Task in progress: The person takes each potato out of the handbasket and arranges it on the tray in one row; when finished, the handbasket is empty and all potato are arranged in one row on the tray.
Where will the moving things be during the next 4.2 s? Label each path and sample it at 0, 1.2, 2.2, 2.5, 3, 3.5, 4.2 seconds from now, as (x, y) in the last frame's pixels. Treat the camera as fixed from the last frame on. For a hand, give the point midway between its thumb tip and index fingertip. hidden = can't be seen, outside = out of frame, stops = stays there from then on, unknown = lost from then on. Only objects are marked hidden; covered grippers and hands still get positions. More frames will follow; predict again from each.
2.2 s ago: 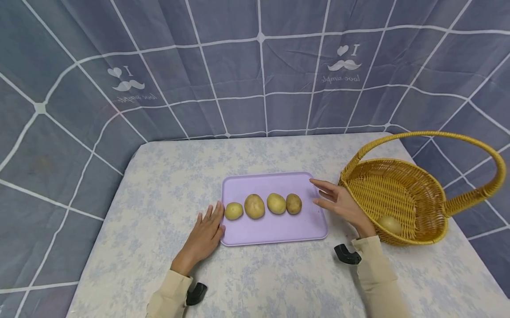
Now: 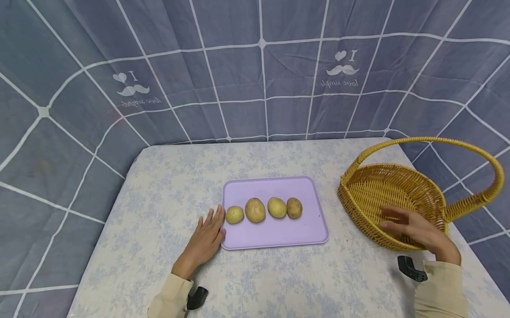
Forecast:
pale yellow potato: hidden (384, 225) (376, 198) (352, 187) (320, 192) (312, 203) (311, 207)
right hand: (381, 216) (378, 220) (378, 195) (355, 185) (321, 190) (311, 199) (307, 201)

